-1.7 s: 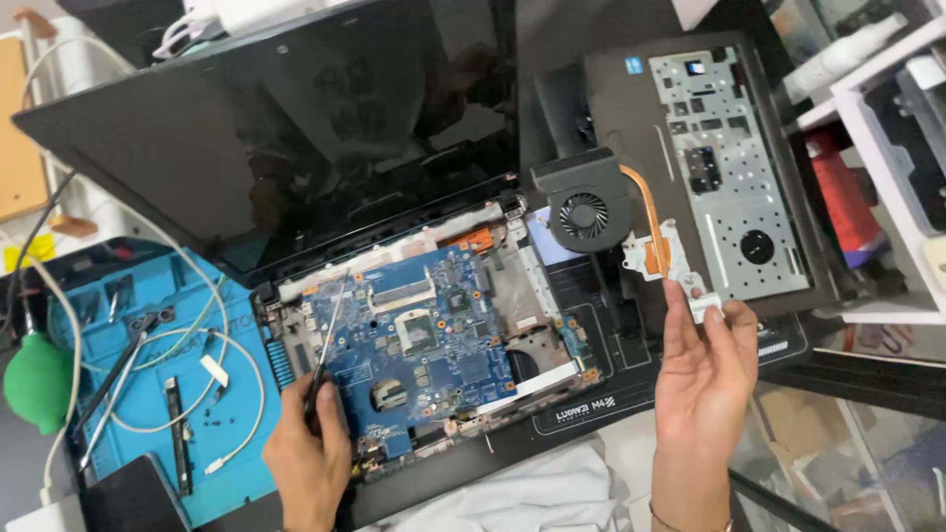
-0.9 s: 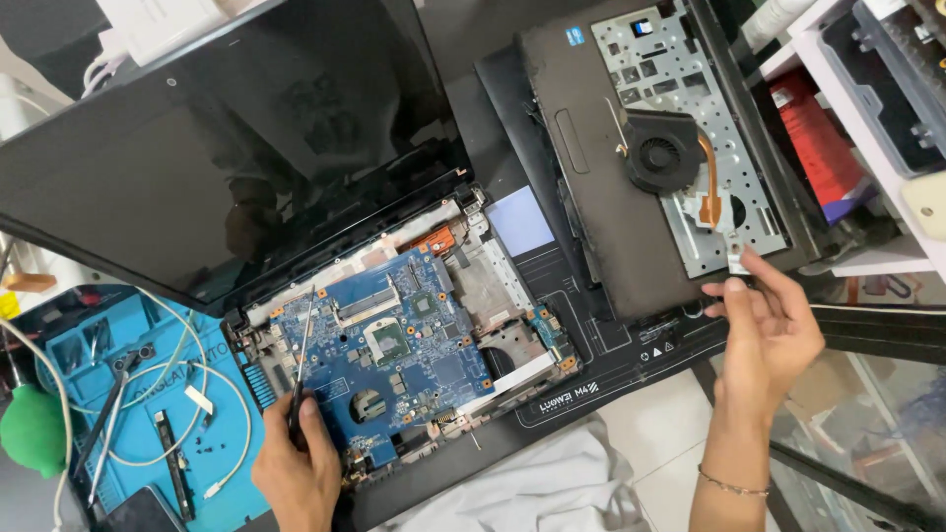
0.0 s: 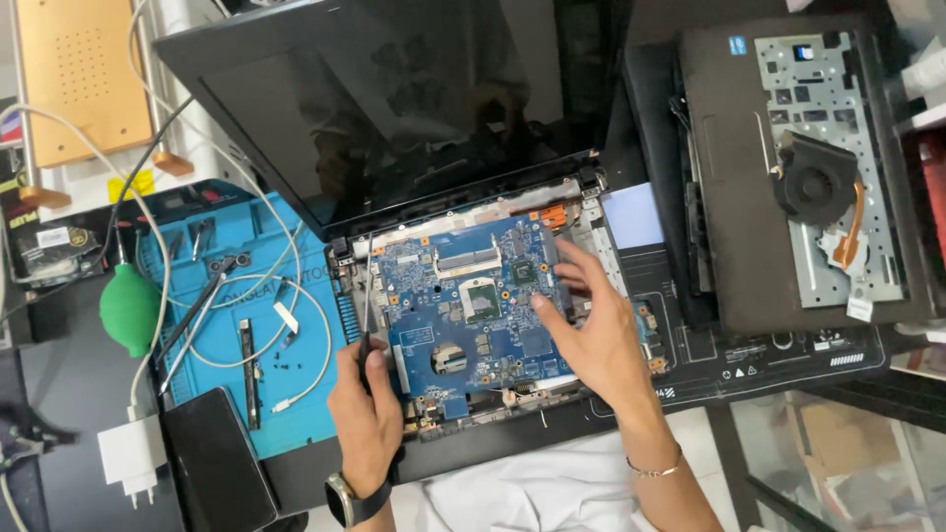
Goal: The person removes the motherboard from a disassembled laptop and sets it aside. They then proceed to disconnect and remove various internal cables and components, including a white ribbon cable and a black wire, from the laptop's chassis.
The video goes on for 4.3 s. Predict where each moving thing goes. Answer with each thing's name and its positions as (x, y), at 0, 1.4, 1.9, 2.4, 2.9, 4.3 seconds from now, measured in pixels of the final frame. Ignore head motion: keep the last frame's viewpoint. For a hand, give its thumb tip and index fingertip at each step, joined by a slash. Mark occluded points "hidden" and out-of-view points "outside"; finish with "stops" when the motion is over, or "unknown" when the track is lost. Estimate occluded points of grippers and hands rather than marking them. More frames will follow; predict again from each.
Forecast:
black-handled screwdriver: (365, 332) (350, 338) (309, 352) (327, 355) stops
blue laptop motherboard: (470, 313) (499, 301) (504, 301) (509, 308) (500, 317) (499, 316)
left hand: (373, 354)/(373, 344) (361, 356)/(364, 343) (314, 387)/(291, 361) (336, 369)/(314, 352) (409, 353)/(414, 352) (410, 351)/(414, 344)
right hand: (536, 300)/(562, 241) (567, 294)/(564, 254) (574, 297)/(571, 256) (578, 301)/(578, 258) (579, 311)/(572, 269) (608, 281)/(572, 269)

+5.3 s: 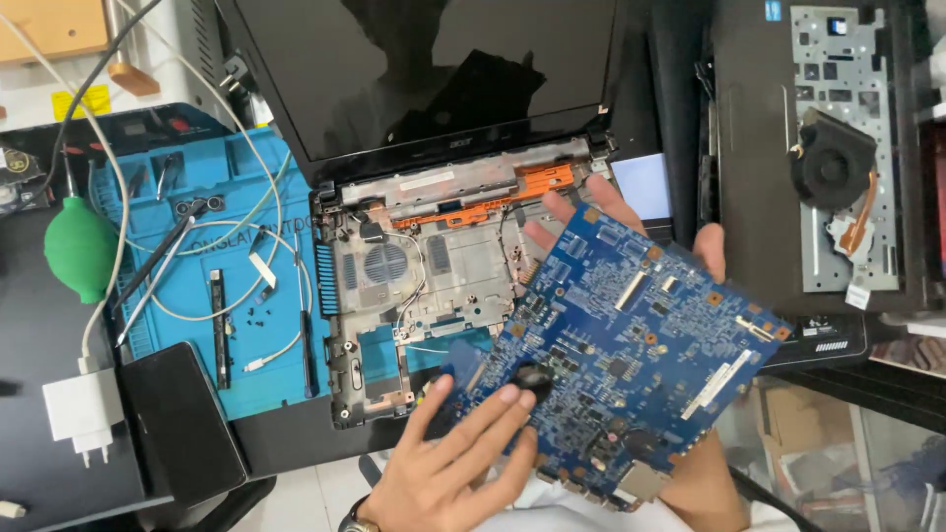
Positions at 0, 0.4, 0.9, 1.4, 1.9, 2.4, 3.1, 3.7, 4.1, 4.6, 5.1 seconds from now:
blue laptop motherboard: (618, 352) (575, 336) (560, 329) (573, 321) (686, 275) (917, 225) (825, 186) stops
left hand: (517, 455)/(525, 442) (478, 412)/(488, 390) (443, 373)/(473, 354) (426, 365)/(411, 338) (482, 375)/(484, 327) (467, 375)/(468, 331) (481, 381)/(482, 332) (476, 384)/(474, 330) (458, 408)/(444, 376) (437, 415)/(428, 391) (435, 413)/(427, 391)
right hand: (731, 226)/(594, 184) (682, 228)/(586, 222) (671, 261)/(612, 251) (690, 269)/(632, 245) (838, 303)/(788, 262) outside (882, 300)/(828, 323) (538, 351)/(551, 292) (535, 364)/(554, 292) (556, 397)/(549, 297) (540, 399)/(542, 296)

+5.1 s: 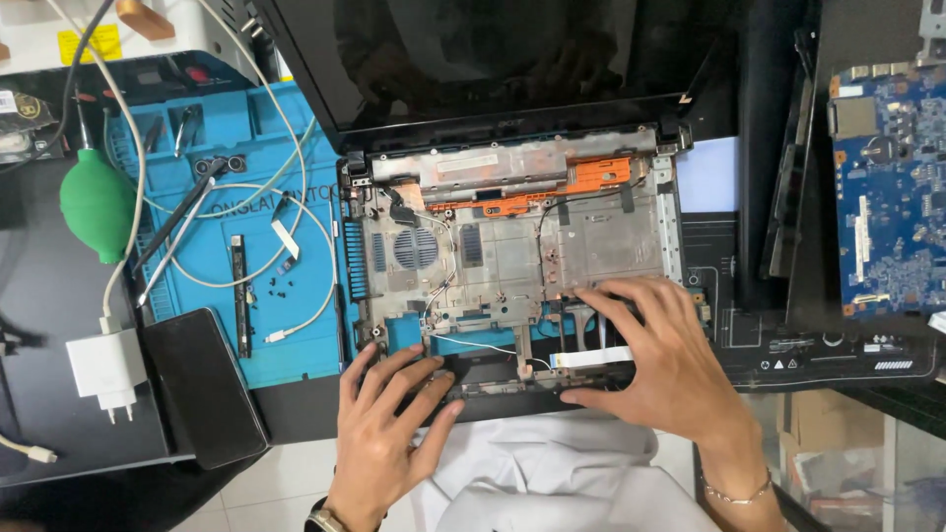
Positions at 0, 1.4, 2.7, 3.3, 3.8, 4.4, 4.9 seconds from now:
left hand: (455, 405)/(448, 381) (482, 393)/(477, 390) (471, 349)/(462, 370) (515, 355)/(509, 340) (544, 352)/(555, 321) (524, 365)/(538, 336) (534, 359)/(544, 337)
right hand: (568, 400)/(582, 291) (581, 372)/(586, 330) (544, 343)/(555, 337) (554, 348)/(568, 345) (555, 364)/(570, 361) (560, 346)/(556, 333) (559, 324)/(558, 297)

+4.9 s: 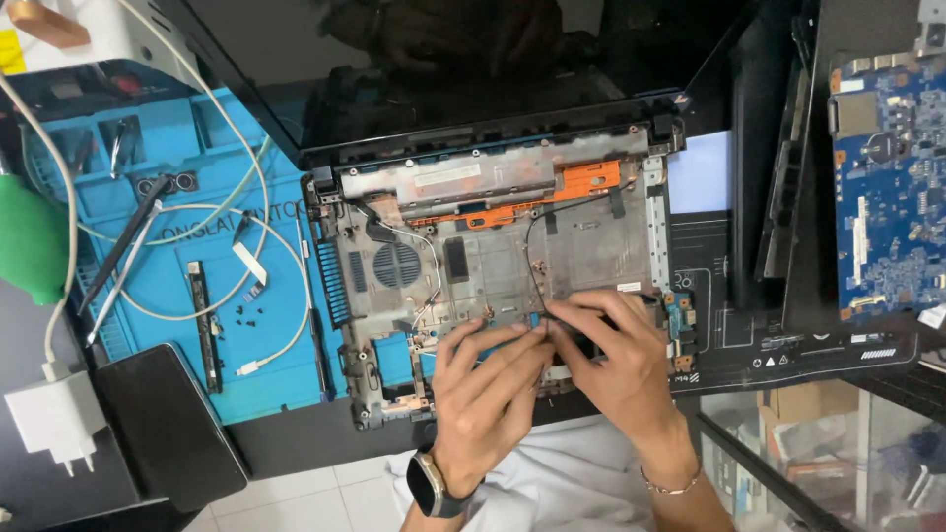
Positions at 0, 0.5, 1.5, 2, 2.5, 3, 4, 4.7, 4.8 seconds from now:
thin black wire: (528, 254) (530, 251) (808, 293) (835, 232) (840, 209) (818, 205) (588, 232) (643, 212) (646, 206)
left hand: (533, 369)/(544, 349) (543, 359)/(547, 340) (542, 353)/(550, 331) (540, 348)/(549, 327) (538, 344)/(546, 322) (537, 342)/(546, 319) stops
right hand: (556, 328)/(555, 302) (551, 291)/(550, 282) (826, 292)/(829, 315) (862, 254)/(861, 274) (932, 208)/(937, 244) (915, 209)/(895, 221) (614, 270)/(606, 223) (683, 195)/(684, 185) (689, 187)/(690, 180)

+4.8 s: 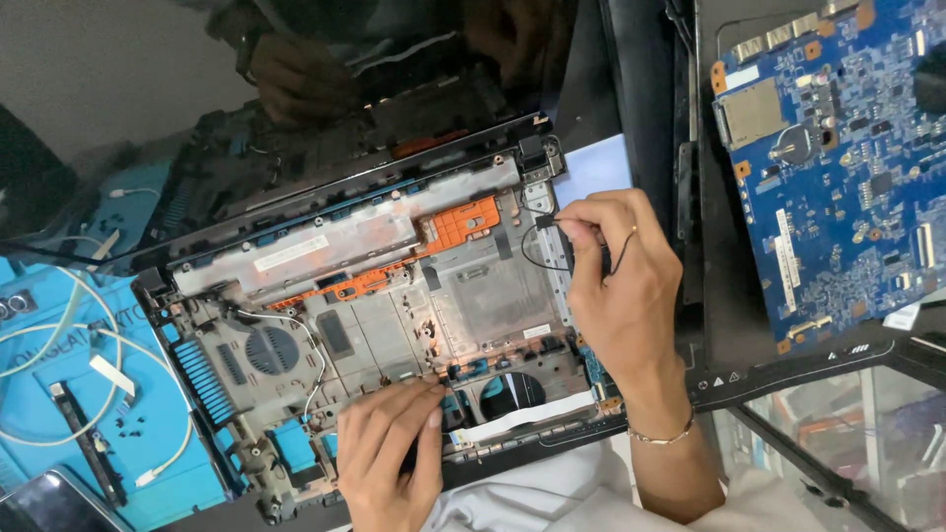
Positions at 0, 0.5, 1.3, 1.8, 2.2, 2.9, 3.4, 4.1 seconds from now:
thin black wire: (526, 254) (531, 245) (519, 249) (517, 282) (527, 288) (533, 281) (523, 273) (546, 292)
right hand: (573, 225)/(570, 218) (540, 228)/(545, 213) (540, 229)/(544, 218) (554, 233)/(557, 222) (565, 235)/(571, 221) (576, 233)/(595, 220) stops

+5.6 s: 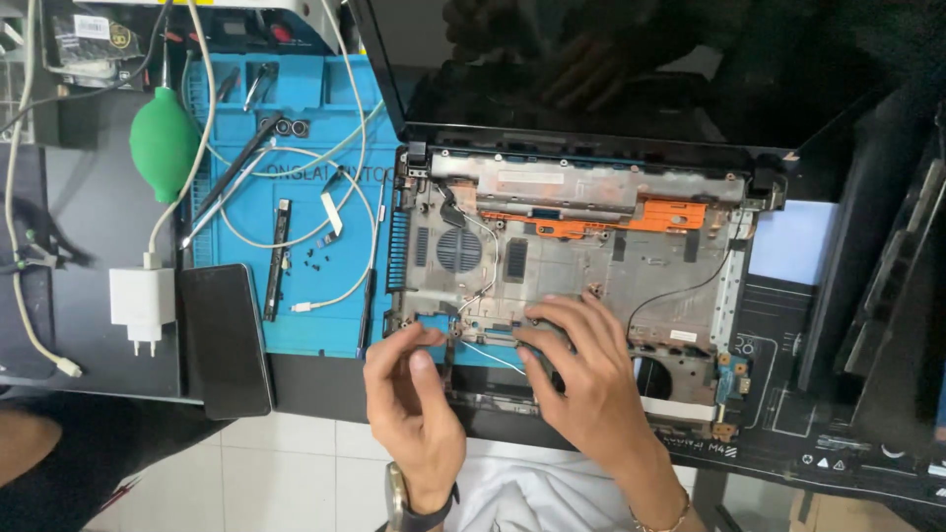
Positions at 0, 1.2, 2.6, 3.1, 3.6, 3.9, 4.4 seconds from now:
thin white wire: (470, 344) (472, 351) (455, 351) (456, 308) (463, 322) (461, 316) (456, 313)
left hand: (425, 356)/(414, 329) (442, 395)/(448, 370) (440, 390)/(442, 358) stops
right hand: (524, 353)/(524, 335) (504, 375)/(508, 361) (487, 328)/(416, 284) (480, 309)/(454, 304) (486, 314)/(479, 312) (470, 325)/(469, 310) (479, 311)/(489, 303)

